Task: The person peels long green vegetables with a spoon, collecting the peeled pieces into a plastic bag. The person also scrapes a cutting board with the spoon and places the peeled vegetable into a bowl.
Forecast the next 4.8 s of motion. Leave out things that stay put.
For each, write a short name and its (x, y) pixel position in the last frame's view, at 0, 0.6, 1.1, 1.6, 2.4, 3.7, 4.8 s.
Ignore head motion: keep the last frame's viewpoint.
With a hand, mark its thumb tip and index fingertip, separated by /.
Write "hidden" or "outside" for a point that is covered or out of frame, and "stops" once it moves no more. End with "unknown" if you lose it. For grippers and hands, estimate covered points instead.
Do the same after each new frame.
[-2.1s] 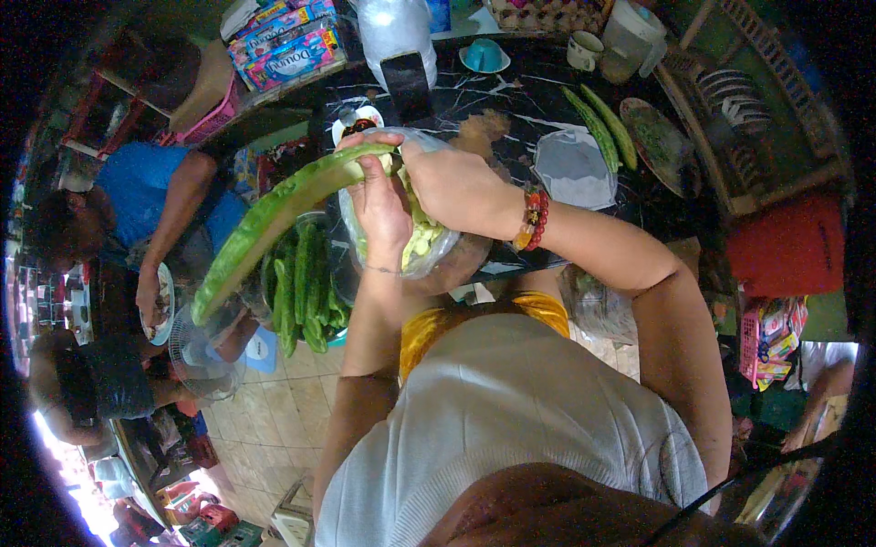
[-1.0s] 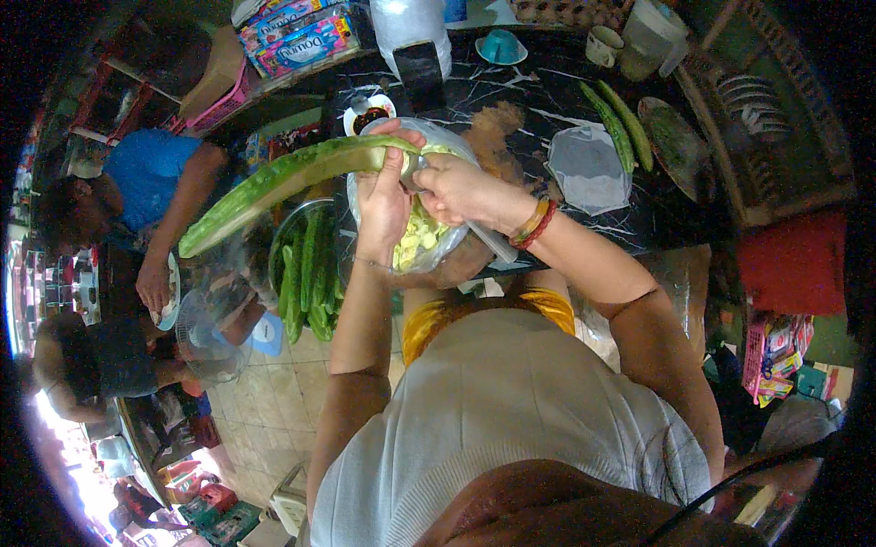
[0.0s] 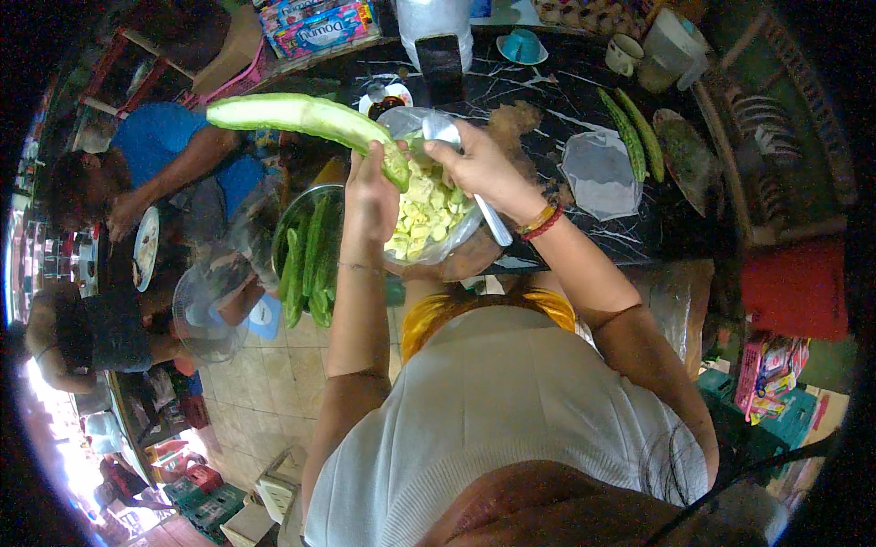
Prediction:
long bitter gourd half: (318, 118) (345, 96) (312, 132) (293, 121) (262, 207) (363, 75) (384, 87)
metal spoon: (472, 189) (410, 155) (432, 141) (400, 164) (415, 171) (416, 184) (464, 236)
left hand: (367, 140)/(380, 124) (342, 144)/(411, 127) (330, 161)/(360, 139) (360, 158)/(355, 137) (377, 176)/(326, 135) (363, 134)/(386, 106) (385, 146)/(393, 107)
right hand: (424, 143)/(426, 138) (407, 177)/(402, 144) (425, 155)/(446, 132) (418, 173)/(423, 160) (422, 172)/(425, 161) (416, 194)/(424, 177) (409, 205)/(416, 225)

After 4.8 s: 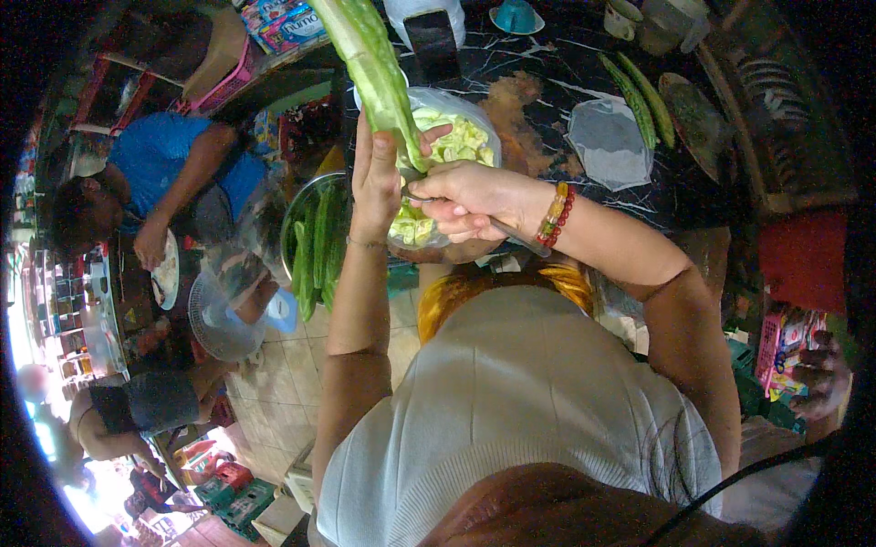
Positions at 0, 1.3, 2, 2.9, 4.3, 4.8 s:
long bitter gourd half: (374, 68) (299, 111) (346, 267) (278, 180) (352, 152) (350, 138)
metal spoon: (472, 215) (450, 181) (441, 172) (448, 112) (371, 79) (394, 61)
left hand: (380, 129)/(387, 88) (332, 157)/(326, 118) (401, 185)/(364, 142) (370, 194)/(336, 172) (337, 206)/(341, 172) (340, 204)/(340, 170)
right hand: (412, 187)/(421, 207) (394, 164)/(406, 152) (403, 171)/(410, 159) (435, 129)/(444, 107) (370, 92)/(402, 79) (366, 103)/(363, 90)

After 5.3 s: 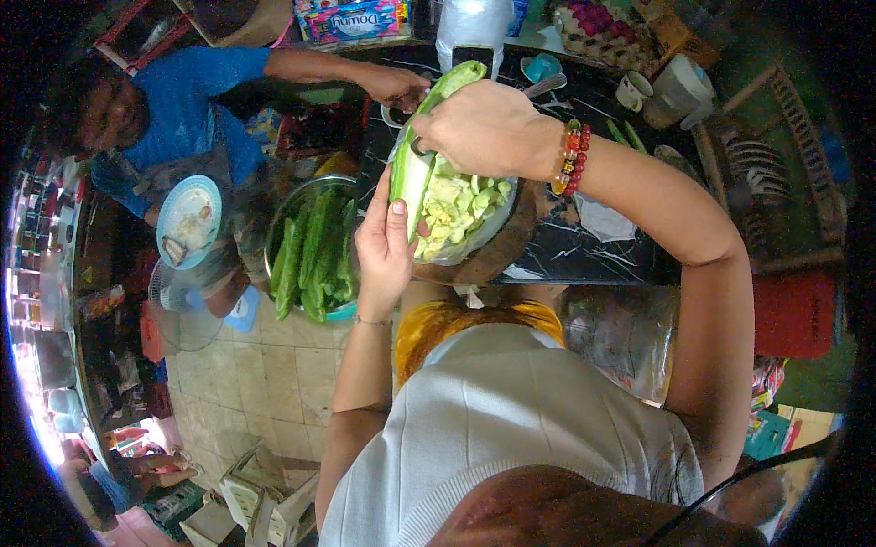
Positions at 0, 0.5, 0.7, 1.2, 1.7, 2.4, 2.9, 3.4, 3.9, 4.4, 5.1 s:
long bitter gourd half: (416, 142) (430, 136) (436, 139) (439, 116) (432, 135) (442, 137) (457, 122) (449, 120) (445, 109) (422, 122) (416, 104)
metal spoon: (486, 112) (493, 122) (496, 123) (501, 118) (506, 113) hidden hidden (488, 141) (499, 156) (456, 135) (416, 130)
left hand: (398, 197)/(394, 163) (397, 183)/(410, 164) (396, 180)/(418, 167) (377, 153)/(410, 145) (398, 150)/(417, 138) (412, 144)/(430, 138) (407, 140)/(425, 133) (393, 141)/(416, 143) (386, 130)/(405, 136) (369, 137)/(392, 133) (371, 141)/(390, 123)
right hand: (438, 146)/(439, 133) (448, 162)/(445, 147) (448, 171)/(447, 152) (424, 196)/(421, 170) (446, 138)/(453, 124) (449, 175)/(453, 138) (449, 173)/(456, 144) (452, 162)/(456, 155) (458, 181)/(461, 176) (460, 169)/(467, 124) (433, 125)/(428, 113)

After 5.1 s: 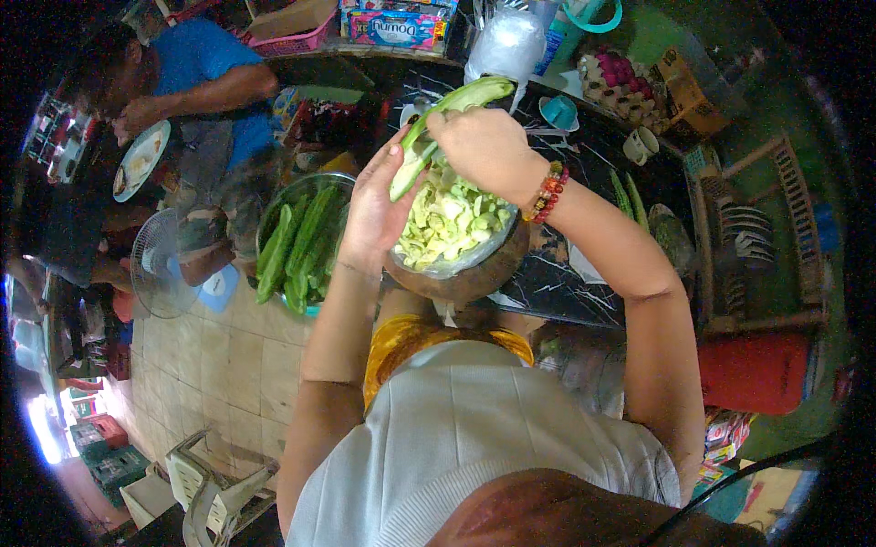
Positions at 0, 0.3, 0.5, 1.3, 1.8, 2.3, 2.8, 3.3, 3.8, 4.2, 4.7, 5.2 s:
long bitter gourd half: (438, 118) (454, 119) (473, 128) (482, 133) (422, 121) (406, 121) (446, 125) (345, 123) (259, 225) (270, 218) (284, 215) (302, 215)
metal spoon: (433, 142) hidden hidden hidden (461, 154) (460, 158) (498, 182) (534, 207) (588, 257) (591, 256) hidden hidden
shorter pointed bitter gourd half: (621, 194) (621, 194) (621, 194) (621, 194) (621, 194) (621, 194) (621, 194) (621, 194) (621, 194) (621, 194) (621, 194) (608, 226)
left hand: (389, 143)/(409, 131) (390, 140)/(420, 135) (399, 143)/(425, 143) (417, 143)/(437, 136) (371, 132)/(390, 125) (343, 154)/(364, 139) (373, 164)/(390, 149) (310, 197)/(326, 185) (249, 264)/(248, 258) (249, 256)/(248, 234) (285, 242)/(273, 217) (292, 249)/(293, 222)
right hand: (450, 140)/(447, 129) (438, 165)/(435, 147) (438, 181)/(436, 164) (432, 204)/(433, 179) (448, 190)/(469, 159) (456, 183)/(468, 157) (431, 175)/(442, 156) (520, 220)/(536, 205) (590, 253)/(599, 247) (590, 257)/(597, 247) (622, 236)/(632, 234) (630, 225)/(644, 233)

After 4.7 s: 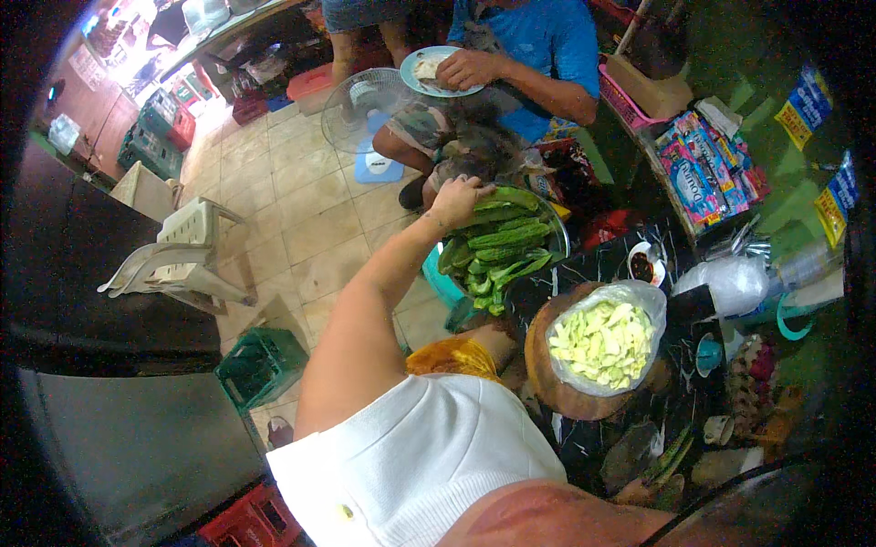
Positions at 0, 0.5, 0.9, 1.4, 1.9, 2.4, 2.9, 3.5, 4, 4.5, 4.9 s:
long bitter gourd half: (500, 198) (513, 216) (507, 214) hidden hidden hidden hidden hidden hidden hidden hidden
metal spoon: hidden hidden hidden hidden (623, 385) (679, 342) (683, 378) (634, 355) (695, 376) (642, 384) (619, 452)
shorter pointed bitter gourd half: (668, 454) (669, 455) (669, 450) (697, 469) (677, 296) (661, 325) (657, 339) (667, 396) (673, 339) (664, 349) (661, 453)
left hand: (479, 214)/(491, 190) (480, 225)/(502, 212) (493, 229)/(501, 205) (554, 238)/(562, 221) (626, 332)/(633, 310) (624, 321)/(633, 301) (619, 335)/(633, 313) (614, 353)/(627, 344) (650, 318)/(662, 310) (665, 318)/(666, 321) (529, 283)/(550, 279)
right hand: (641, 470)/(647, 475) (650, 469)/(650, 484) (652, 466)/(650, 480) (662, 479)/(673, 483) (628, 372)/(629, 349) (679, 350)/(682, 350) (673, 343)/(676, 350) (608, 325)/(614, 323) (708, 368)/(701, 371) (710, 361)/(695, 345) (669, 452)/(659, 451)

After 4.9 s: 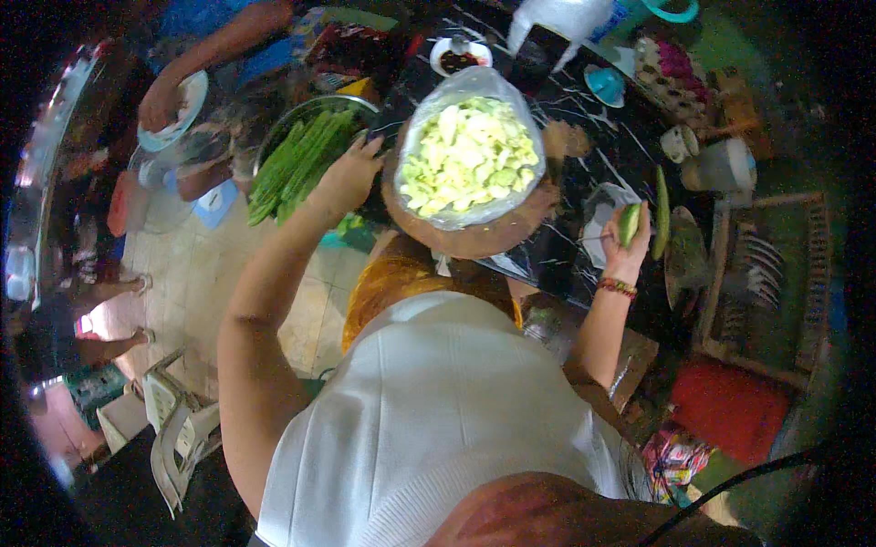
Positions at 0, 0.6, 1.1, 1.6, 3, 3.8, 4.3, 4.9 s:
metal spoon: (597, 238) (593, 204) (585, 160) (589, 133) (539, 145) (494, 94) (534, 103) (530, 121)
shorter pointed bitter gourd half: (630, 223) (614, 232) (539, 165) (499, 122) (511, 107) (446, 64) (503, 70) (545, 114)
left hand: (371, 171)/(387, 150) (455, 111)/(465, 102) (509, 190)/(521, 153) (469, 148)/(474, 119) (467, 97)/(488, 106) (394, 74)/(424, 65) (427, 75)/(457, 67) (457, 94)/(484, 104)
right hand: (647, 205)/(635, 211) (653, 222)/(641, 227) (573, 134)/(558, 131) (541, 114)/(559, 116) (477, 173)/(477, 145) (487, 105)/(506, 95) (468, 113)/(470, 89) (443, 167)/(457, 132)

